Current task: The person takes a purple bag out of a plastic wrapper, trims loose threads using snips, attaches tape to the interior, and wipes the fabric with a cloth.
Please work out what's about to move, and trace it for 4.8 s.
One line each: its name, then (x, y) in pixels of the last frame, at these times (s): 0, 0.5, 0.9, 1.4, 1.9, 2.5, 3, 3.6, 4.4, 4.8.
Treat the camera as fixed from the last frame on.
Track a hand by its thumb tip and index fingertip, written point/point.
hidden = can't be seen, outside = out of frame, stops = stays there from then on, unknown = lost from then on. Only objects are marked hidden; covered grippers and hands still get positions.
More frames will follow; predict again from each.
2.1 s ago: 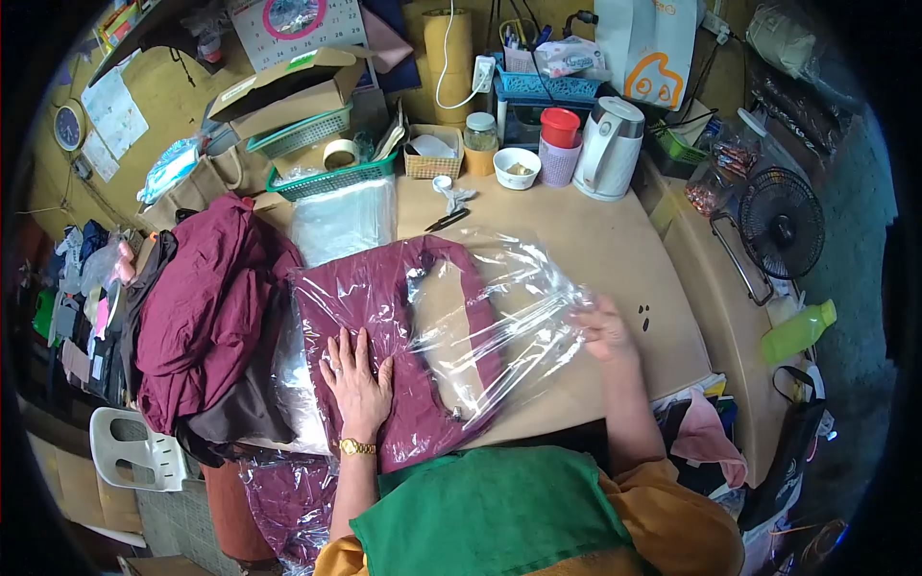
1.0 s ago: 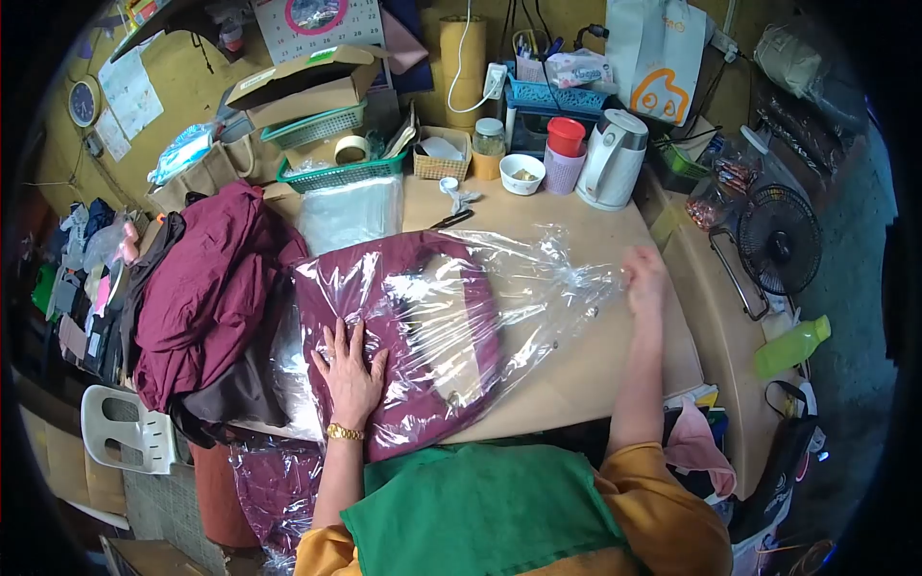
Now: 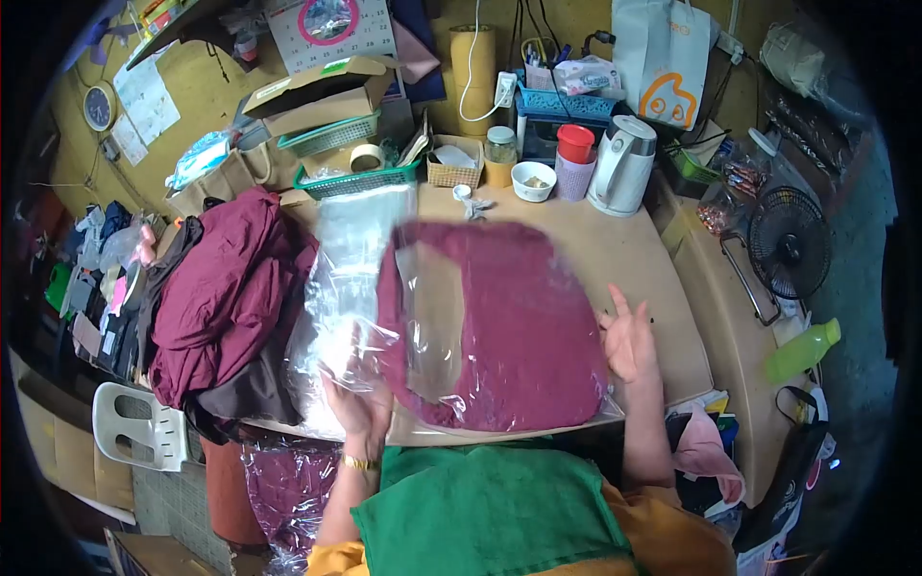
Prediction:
clear plastic wrapper: (461, 331) (457, 345) (455, 341) (477, 344) (467, 342) (444, 356) (442, 361) (465, 364) (497, 343) (501, 342)
left hand: (322, 359)/(348, 327) (314, 353)/(293, 336) (329, 301)/(322, 312) (434, 304)/(444, 292) (413, 258)/(401, 262) (309, 342)/(298, 360) (310, 344)/(310, 350) (362, 383)/(368, 373) (477, 320)/(483, 294) (495, 335)/(504, 306)
right hand: (632, 301)/(603, 282) (540, 312)/(552, 287) (493, 283)/(505, 253) (480, 307)/(480, 289) (510, 278)/(542, 253) (502, 285)/(505, 250) unknown

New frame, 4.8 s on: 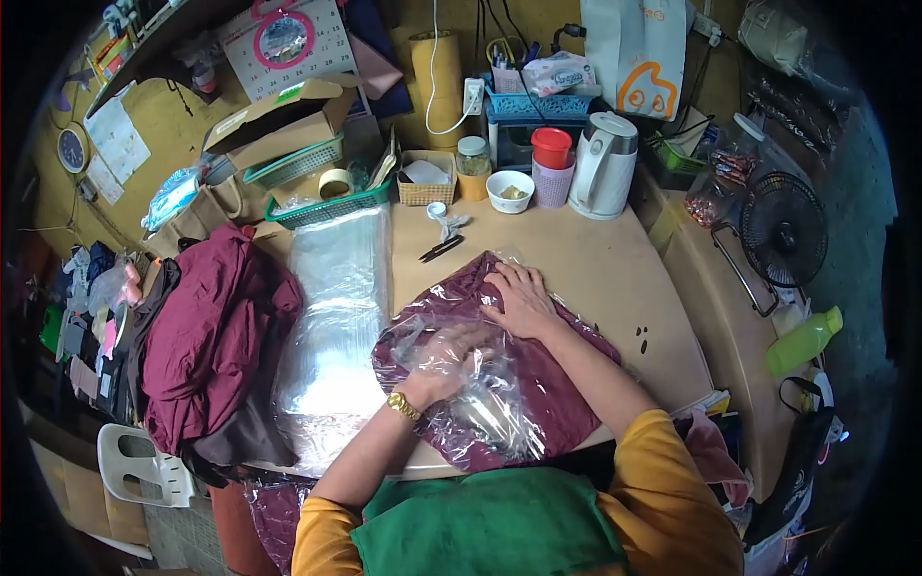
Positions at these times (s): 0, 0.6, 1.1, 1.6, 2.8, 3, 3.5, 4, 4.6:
purple fabric shoulder bag: (501, 360) (500, 359) (504, 355) (497, 358) (475, 375) (486, 348) (479, 341) (476, 342) (469, 348)
clear plastic wrapper: (487, 369) (486, 366) (487, 362) (478, 369) (446, 402) (451, 377) (433, 369) (422, 373) (412, 361)
left hand: (480, 363)/(487, 333) (470, 323)/(458, 290) (487, 309)/(490, 295) (452, 306)/(446, 277) (318, 460)/(333, 435) (293, 465)/(308, 420) (320, 417)/(289, 392) (286, 429)/(266, 408) (248, 340)/(254, 331)
right hand: (489, 310)/(492, 277) (499, 291)/(506, 274) (504, 292)/(504, 278) (482, 305)/(477, 274) (493, 388)/(479, 348) (500, 353)/(504, 312) (497, 336)/(508, 298) (498, 341)/(506, 303) unknown

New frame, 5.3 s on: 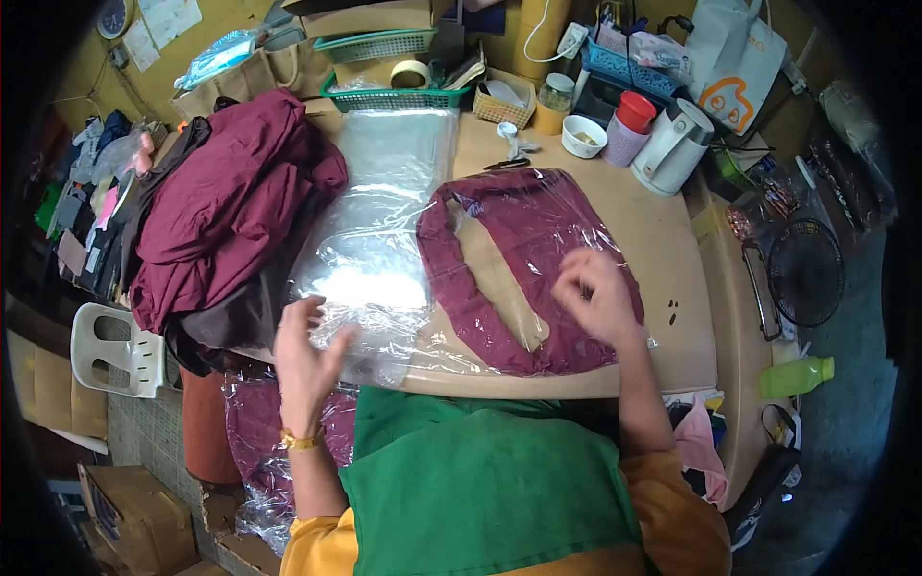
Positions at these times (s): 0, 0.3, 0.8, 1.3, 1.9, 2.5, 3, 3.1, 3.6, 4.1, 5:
purple fabric shoulder bag: (527, 268) (527, 277) (360, 317) (267, 465) (297, 433) (275, 438) stops
clear plastic wrapper: (475, 285) (460, 296) (324, 343) (264, 489) (288, 462) (275, 466) stops
black thread snips: (507, 166) (507, 166) (507, 166) (507, 166) (507, 166) (507, 166) (507, 196) (528, 192) (517, 307) (576, 320) (475, 269)
purple bag with dark lining pulled out: hidden hidden hidden hidden hidden (198, 205) (200, 198) (240, 198) (460, 284) (496, 297) (519, 313)
left hand: (343, 325)/(325, 312) (312, 338)/(299, 324) (227, 433)/(220, 399) (275, 462)/(221, 451) (323, 408)/(277, 387) (217, 263)/(179, 208) (222, 134)/(218, 135) (350, 186)/(350, 169) (414, 313)/(400, 270) (358, 262)/(343, 246) (443, 304)/(441, 279)
right hand: (558, 291)/(570, 286) (561, 360)/(558, 327) (525, 240)/(511, 227) (286, 423)/(262, 413) (354, 451)/(354, 436) (471, 184)/(464, 173) (516, 198)/(514, 196) (534, 193)/(531, 195) (529, 308)/(521, 276) (569, 315)/(566, 300) (446, 294)/(450, 284)

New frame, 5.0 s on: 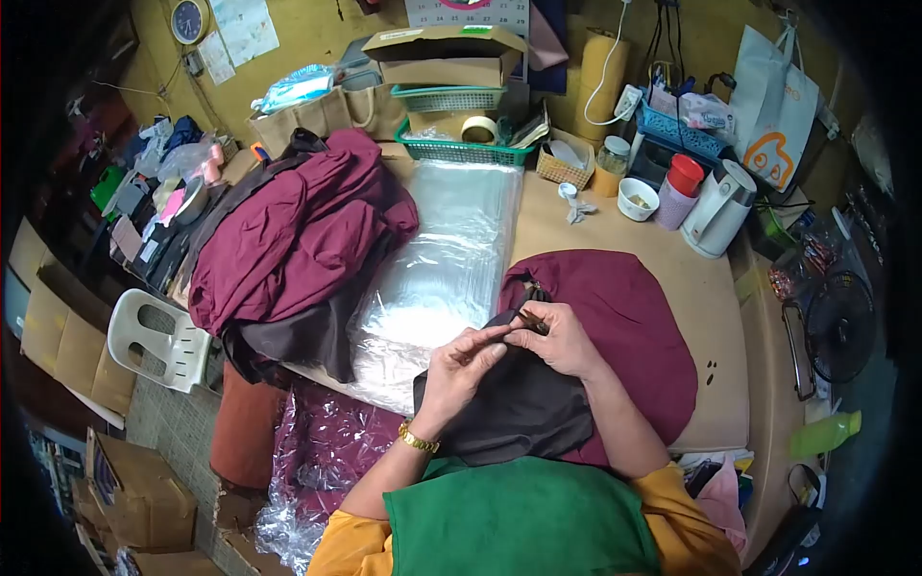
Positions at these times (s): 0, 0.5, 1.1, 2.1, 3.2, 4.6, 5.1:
black thread snips: (533, 321) (542, 334) (567, 332) (525, 339) (552, 324) (553, 320) (545, 313)
purple bag with dark lining pulled out: (569, 363) (574, 363) (583, 369) stops
left hand: (501, 349)/(502, 327) (494, 354)/(486, 322) (477, 328)/(483, 338) (497, 340)/(498, 343) (505, 331)/(501, 321) (491, 327)/(491, 331) (503, 329)/(493, 293)
right hand: (505, 340)/(510, 332) (516, 338)/(531, 342) (546, 336)/(557, 305) (531, 350)/(538, 334) (520, 327)/(532, 330) (526, 316)/(546, 298) (517, 315)/(532, 325)

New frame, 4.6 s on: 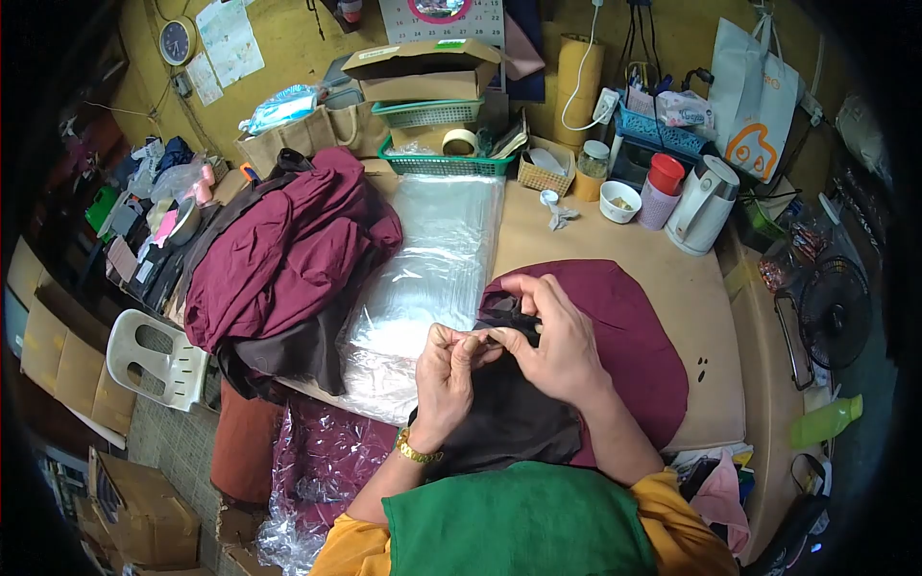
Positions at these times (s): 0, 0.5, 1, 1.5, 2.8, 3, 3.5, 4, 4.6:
left hand: (468, 335)/(469, 339) (480, 337)/(469, 303) (439, 317)/(443, 323) (488, 324)/(492, 320) (488, 336)/(491, 329) (493, 343)/(495, 340) (497, 352)/(502, 352) (496, 357)/(500, 361) (502, 362)/(504, 362)
right hand: (499, 322)/(517, 305) (494, 323)/(510, 331) (503, 322)/(511, 327) (496, 325)/(505, 333) (514, 325)/(520, 316) (512, 343)/(521, 329) (512, 349)/(512, 342) stops

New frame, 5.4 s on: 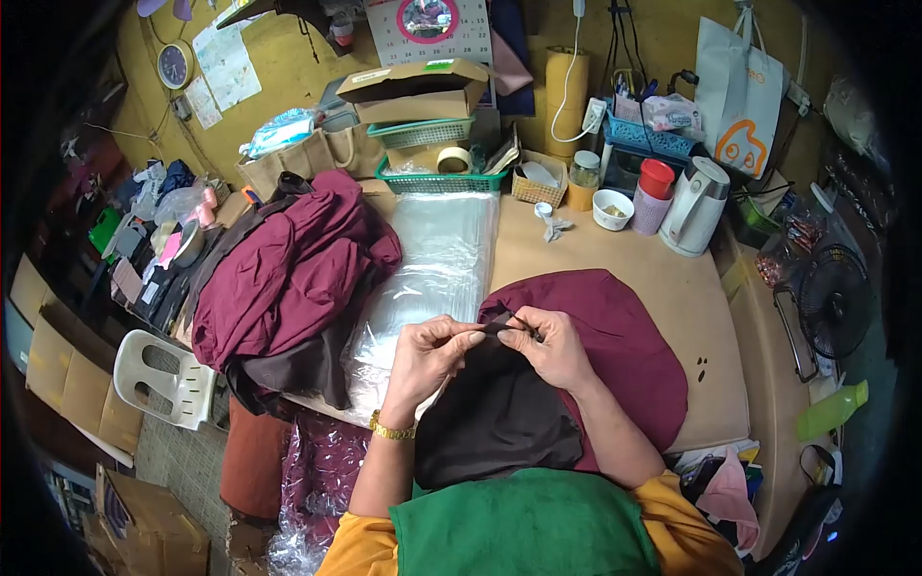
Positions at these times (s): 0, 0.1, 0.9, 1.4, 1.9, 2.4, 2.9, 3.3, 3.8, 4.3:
black thread snips: (527, 328) (527, 327) (497, 331) (532, 325) (526, 329) (494, 334) (544, 321) (556, 313) (552, 315) (541, 325)
left hand: (478, 335)/(481, 333) (465, 329)/(472, 329) (456, 332)/(463, 343) (470, 340)/(471, 332) (466, 332)/(473, 329) (460, 333)/(466, 339) (369, 311)/(370, 299) (436, 326)/(437, 337) (459, 336)/(460, 340) (481, 347)/(478, 329)
right hand: (499, 333)/(510, 340) (500, 332)/(510, 340) (499, 339)/(507, 326) (505, 326)/(515, 311) (496, 331)/(507, 308) (504, 342)/(508, 326) (508, 322)/(530, 338) (523, 312)/(538, 327) (520, 314)/(536, 331) (507, 325)/(525, 335)

